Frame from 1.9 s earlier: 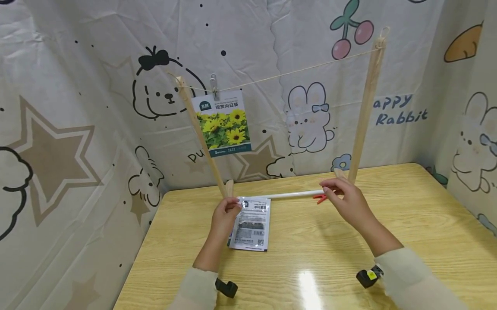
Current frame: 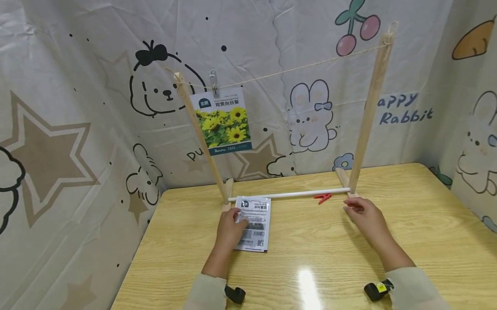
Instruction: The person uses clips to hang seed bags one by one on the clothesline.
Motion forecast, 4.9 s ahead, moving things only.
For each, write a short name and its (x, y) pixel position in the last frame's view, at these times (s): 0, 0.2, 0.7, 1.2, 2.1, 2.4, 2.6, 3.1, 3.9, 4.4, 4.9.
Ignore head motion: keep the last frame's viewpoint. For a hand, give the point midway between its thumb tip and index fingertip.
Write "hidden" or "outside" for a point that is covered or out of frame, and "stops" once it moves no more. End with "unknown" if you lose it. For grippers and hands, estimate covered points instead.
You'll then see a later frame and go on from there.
right hand: (341, 202) (343, 203) (344, 208) (344, 213) (343, 213) (343, 212) (343, 212) (344, 210) (342, 208) (340, 203) (340, 203)

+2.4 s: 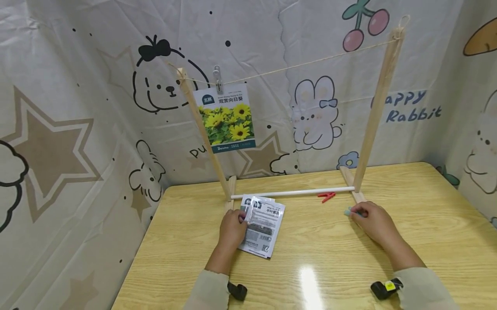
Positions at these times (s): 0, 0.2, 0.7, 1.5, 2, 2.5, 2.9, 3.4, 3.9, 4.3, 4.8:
white and silver seed packet: (262, 226) (262, 227) (261, 226) (257, 222) (258, 220) (259, 218) (261, 217) (262, 215) stops
right hand: (347, 212) (347, 211) (348, 210) (346, 207) (344, 202) stops

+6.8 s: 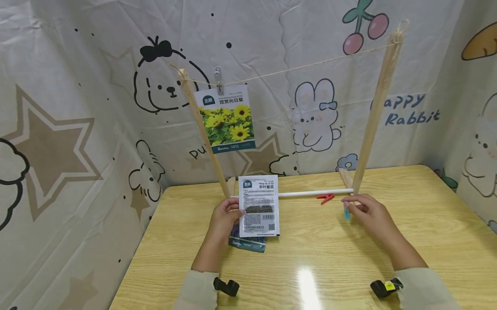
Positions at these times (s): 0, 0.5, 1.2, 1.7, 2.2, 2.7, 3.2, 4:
white and silver seed packet: (259, 206) (257, 203) (255, 201) (256, 199) (255, 196) (256, 195) (256, 192) (257, 187)
light blue clothespin: (346, 211) (346, 209) (346, 208) (345, 206) (345, 204) (344, 200) (343, 197) (346, 189)
left hand: (244, 205) (241, 202) (239, 201) (240, 199) (239, 196) (239, 195) (239, 193) (239, 187)
right hand: (341, 201) (340, 199) (341, 198) (339, 196) (339, 193) (337, 189) (337, 188) (341, 180)

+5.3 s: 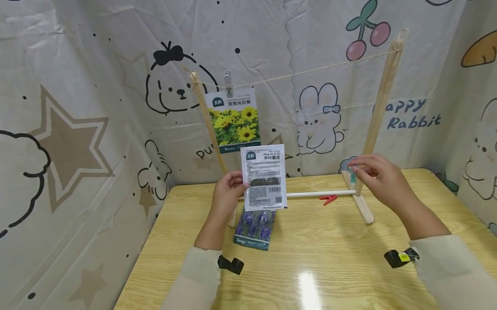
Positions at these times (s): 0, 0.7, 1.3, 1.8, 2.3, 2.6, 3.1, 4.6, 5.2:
white and silver seed packet: (264, 177) (265, 170) (265, 166) (267, 161) (267, 157) (267, 154) (267, 147) (269, 132) (270, 128)
light blue clothespin: (353, 175) (351, 165) (347, 157) (343, 150) (340, 144) (340, 140) (339, 135) (320, 111) (311, 98)
left hand: (246, 178) (248, 173) (248, 169) (249, 163) (249, 160) (249, 157) (249, 151) (250, 136) (250, 130)
right hand: (347, 167) (343, 158) (339, 149) (336, 143) (333, 139) (334, 135) (334, 129) (319, 110) (311, 95)

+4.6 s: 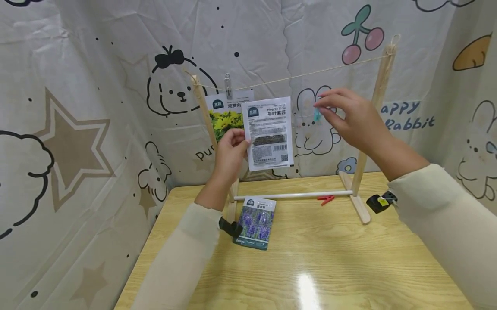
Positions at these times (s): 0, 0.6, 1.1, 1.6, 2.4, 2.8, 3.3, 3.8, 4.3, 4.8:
white and silver seed packet: (268, 133) (268, 130) (269, 126) (270, 124) stops
light blue clothespin: (317, 113) (308, 100) (301, 90) (292, 77) (281, 72) (278, 77) (274, 81) (272, 85) stops
left hand: (249, 137) (249, 131) (249, 129) (250, 127) (250, 125) (250, 125) (251, 125) stops
right hand: (316, 112) (308, 97) (302, 86) (293, 73) (283, 64) (282, 69) (277, 73) (273, 77) stops

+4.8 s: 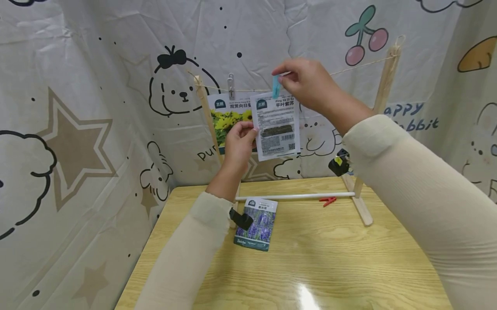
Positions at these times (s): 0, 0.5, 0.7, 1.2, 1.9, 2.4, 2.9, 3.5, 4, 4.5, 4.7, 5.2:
left hand: (256, 127) (257, 129) (258, 130) (258, 131) (254, 132) (251, 137) (250, 142) (249, 148) (249, 153) (249, 158) (250, 159) (249, 162)
right hand: (276, 79) (276, 83) (276, 82) (282, 80) (295, 78) (304, 83) (310, 91) (316, 104) (321, 113) (326, 122) (327, 124) (329, 132)

